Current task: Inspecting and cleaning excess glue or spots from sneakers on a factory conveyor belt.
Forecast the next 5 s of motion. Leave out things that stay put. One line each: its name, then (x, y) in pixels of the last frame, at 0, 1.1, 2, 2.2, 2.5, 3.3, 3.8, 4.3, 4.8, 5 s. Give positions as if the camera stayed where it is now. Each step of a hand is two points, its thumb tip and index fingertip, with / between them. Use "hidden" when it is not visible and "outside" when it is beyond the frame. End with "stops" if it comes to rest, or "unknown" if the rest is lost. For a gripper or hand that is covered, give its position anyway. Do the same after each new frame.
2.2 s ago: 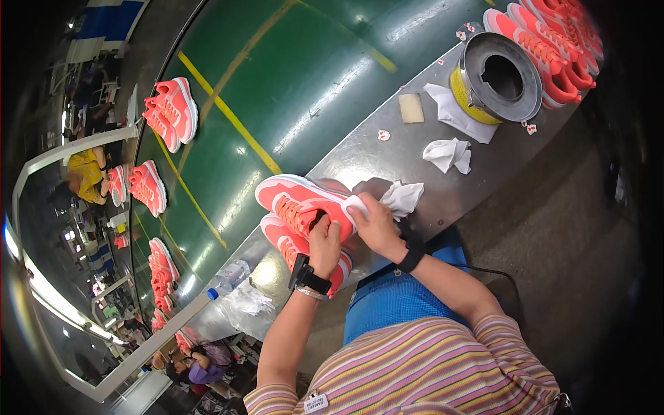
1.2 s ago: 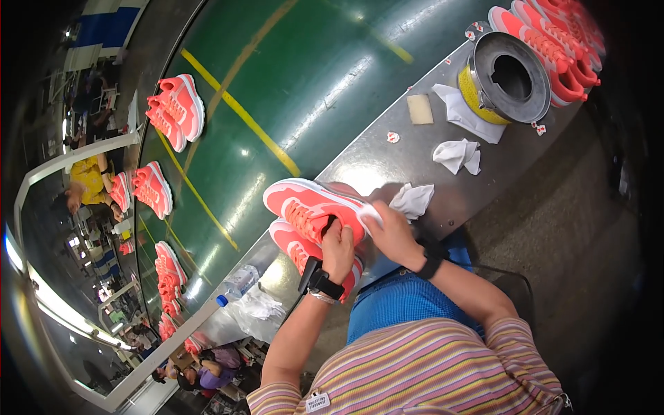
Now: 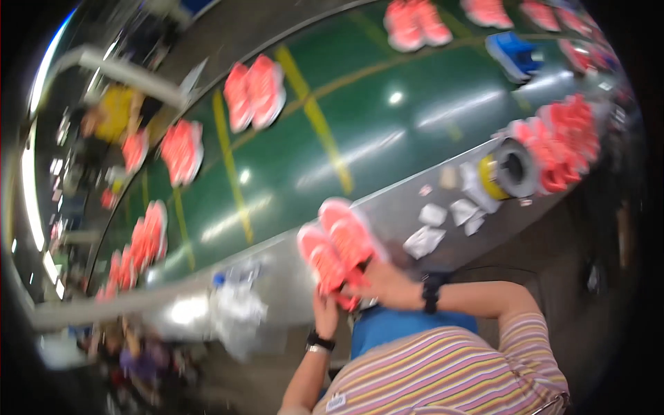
coral pink sneaker: (351, 237) (576, 59) (531, 63) (531, 60) (539, 57) stops
coral pink sneaker: (323, 261) (560, 56) (519, 73) (520, 69) (529, 62) stops
blue sneaker: (505, 58) (505, 58) (481, 65) (430, 161) (325, 251) (339, 262) (334, 258) (319, 259) (313, 264) (313, 260)
blue sneaker: (522, 52) (522, 52) (513, 60) (471, 131) (358, 229) (372, 231) (377, 230) (371, 237) (364, 243) (358, 242)
left hand: (335, 294)/(327, 281) (500, 119)/(491, 94) (521, 101)/(502, 87) (484, 184)/(462, 175) (379, 272)/(363, 264) (345, 283)/(343, 272) (335, 277)/(335, 266) (317, 280)/(314, 263) (314, 285)/(293, 262) (318, 288)/(290, 264)
right hand: (370, 291)/(349, 282) (569, 72)/(566, 62) (539, 90)/(535, 80) (541, 84)/(533, 67) (527, 89)/(515, 72) (396, 243)/(386, 235) (397, 243)/(389, 235) (390, 247)/(384, 235) (393, 255)/(388, 224) (393, 260)/(385, 227)

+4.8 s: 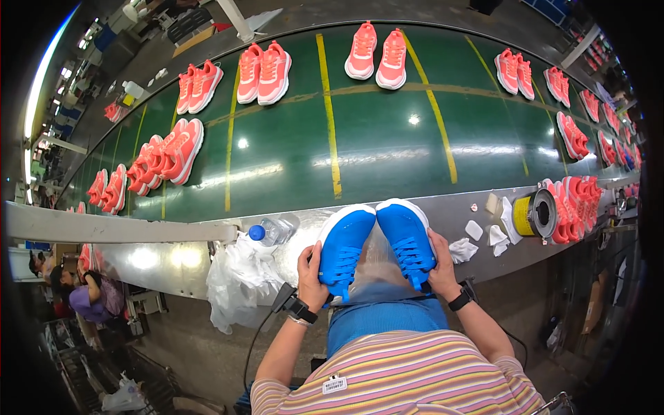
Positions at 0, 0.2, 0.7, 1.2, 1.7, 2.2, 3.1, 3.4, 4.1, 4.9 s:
blue sneaker: (407, 242) (403, 239) (387, 234) (390, 238) (379, 243) (385, 246) (394, 254) (394, 255) (393, 253) (399, 253)
crumpled white cloth: (463, 249) (463, 249) (463, 249) (458, 245) (537, 230) (528, 220) (412, 228) (409, 229) (406, 226) (398, 208)
left hand: (330, 273)/(320, 241) (333, 277)/(315, 243) (331, 252)/(324, 236) (350, 261)/(335, 233) (371, 246)/(345, 230) (384, 242)/(354, 220) (395, 260)/(367, 227) (394, 264)/(366, 231) stops
right hand: (422, 262)/(429, 230) (422, 267)/(428, 232) (404, 238)/(405, 219) (443, 254)/(447, 240) (537, 230)/(540, 225) (533, 221)/(533, 217) (411, 232)/(409, 227) (410, 234)/(407, 229) (409, 235)/(406, 230) (395, 215)/(393, 214)

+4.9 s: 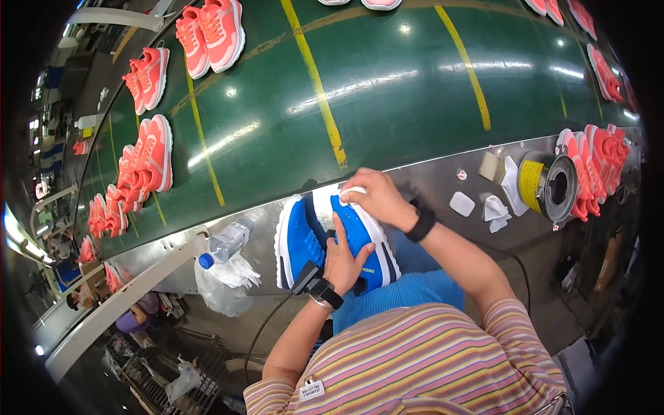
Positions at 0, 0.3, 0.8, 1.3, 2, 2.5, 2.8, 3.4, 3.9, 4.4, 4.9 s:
blue sneaker: (298, 241) (298, 241) (298, 241) (298, 241) (298, 241) (299, 248) (308, 235) (297, 219) (297, 223) (255, 271) (255, 271)
blue sneaker: (363, 241) (359, 242) (356, 242) (359, 243) (356, 238) (354, 239) (356, 232) (356, 220) (352, 224) (346, 256) (367, 229)
crumpled white cloth: (352, 193) (378, 234) (376, 238) (347, 203) (434, 216) (435, 230) (435, 230) (435, 230) (435, 230) (435, 230) (422, 222)
left hand: (369, 248)/(329, 216) (366, 251)/(326, 218) (362, 250)/(321, 218) (364, 248)/(323, 219) (350, 243)/(322, 209) (298, 271)/(282, 253) (286, 244)/(282, 225) (282, 225)/(307, 216) (287, 231)/(312, 223) (329, 309)/(316, 280) (365, 241)/(367, 210)
right hand: (350, 200)/(349, 197) (373, 234)/(369, 229) (369, 243)/(366, 237) (340, 209)/(338, 203) (435, 222)/(437, 211) (377, 258)/(388, 228) (368, 247)/(380, 216) (382, 210)/(356, 207) (375, 214)/(347, 212) (360, 236)/(340, 239) (419, 228)/(420, 221)

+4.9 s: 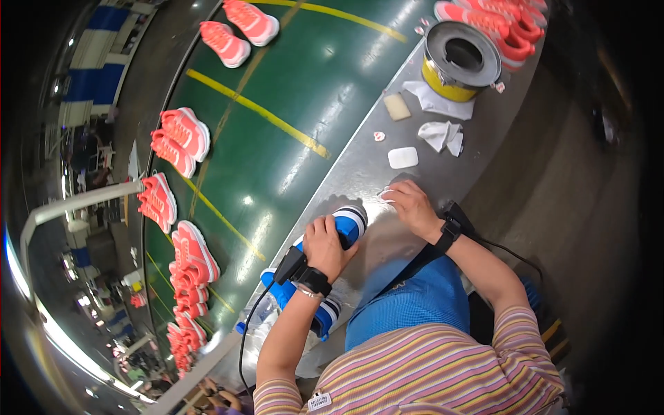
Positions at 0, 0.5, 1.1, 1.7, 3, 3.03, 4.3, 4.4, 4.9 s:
blue sneaker: (337, 232) (328, 239) (326, 244) (320, 253) (330, 299) (330, 299) (295, 295) (307, 285) (307, 281)
crumpled white cloth: (387, 195) (340, 216) (357, 233) (380, 241) (377, 275) (375, 274) (376, 218) stops
left hand: (352, 243)/(331, 218) (352, 249)/(335, 225) (349, 258)/(330, 235) (334, 259)/(303, 240) (357, 318)/(357, 309) (358, 319)/(359, 309) (332, 308)/(330, 298) (338, 298)/(341, 291) (282, 315)/(260, 302)
right hand: (392, 202)/(386, 196) (346, 213)/(343, 209) (362, 231)/(354, 227) (379, 246)/(378, 234) (359, 293)/(366, 283) (356, 291)/(363, 280) (355, 272)/(348, 250) (341, 292)/(334, 264) (339, 284)/(329, 266)

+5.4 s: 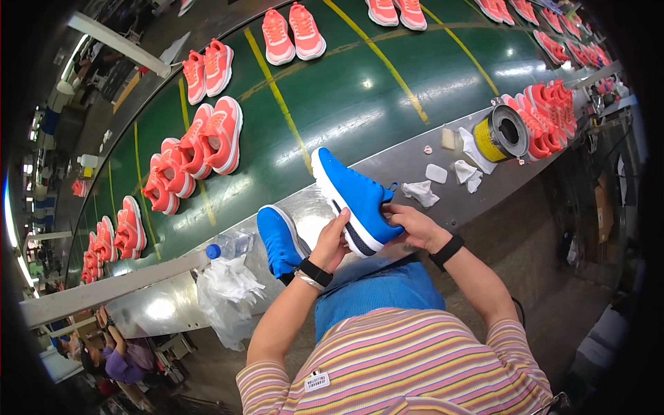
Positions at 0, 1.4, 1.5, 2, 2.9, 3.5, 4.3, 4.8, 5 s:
blue sneaker: (281, 244) (281, 244) (281, 244) (281, 244) (274, 261) (285, 254) (269, 258) (267, 258) (269, 250)
blue sneaker: (355, 202) (342, 199) (341, 199) (351, 203) (343, 221) (346, 217) (338, 229) (337, 229) (328, 227)
crumpled white cloth: (420, 192) (368, 231) (357, 228) (406, 195) (392, 214) stops
left hand: (345, 210)/(357, 215) (340, 210)/(342, 220) (341, 213)/(342, 219) (337, 216)/(347, 213) (274, 289)/(256, 274) (288, 271)/(286, 260) (277, 276)/(261, 250) (279, 279)/(250, 254) (288, 281)/(252, 256)
right hand: (389, 220)/(374, 210) (373, 229)/(368, 224) (367, 227)/(362, 224) (412, 209)/(411, 194) (359, 239)/(358, 219) (368, 243)/(360, 229) (358, 258)/(355, 219) (363, 259)/(363, 218) (354, 261)/(360, 219)

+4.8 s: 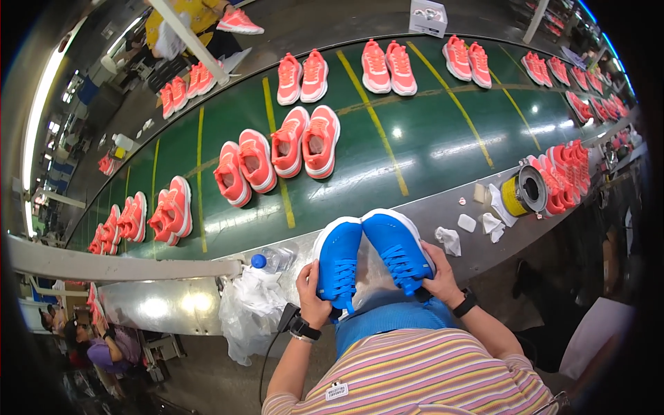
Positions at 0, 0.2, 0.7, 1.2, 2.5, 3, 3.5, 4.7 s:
blue sneaker: (338, 264) (342, 257) (352, 265) (347, 270) (345, 240) (336, 249) (416, 158) (497, 102)
blue sneaker: (398, 250) (393, 247) (390, 251) (395, 254) (385, 232) (373, 238) (448, 144) (518, 106)
coral pink sneaker: (289, 142) (289, 142) (289, 142) (289, 142) (289, 142) (289, 142) (289, 142) (313, 188)
coral pink sneaker: (321, 142) (321, 142) (321, 142) (321, 142) (321, 142) (321, 142) (321, 142) (350, 192)
left hand: (334, 289)/(316, 259) (343, 293)/(318, 262) (331, 266)/(329, 256) (321, 268)/(331, 271) (322, 244)/(340, 238) (320, 265)/(337, 260) (327, 246)/(324, 238) (341, 253)/(331, 232)
right hand: (416, 278)/(422, 243) (408, 279)/(422, 242) (402, 252)/(401, 236) (411, 244)/(401, 241) (402, 224)/(381, 225) (367, 300)/(358, 283) (446, 182)/(444, 162) (631, 213)/(638, 208)

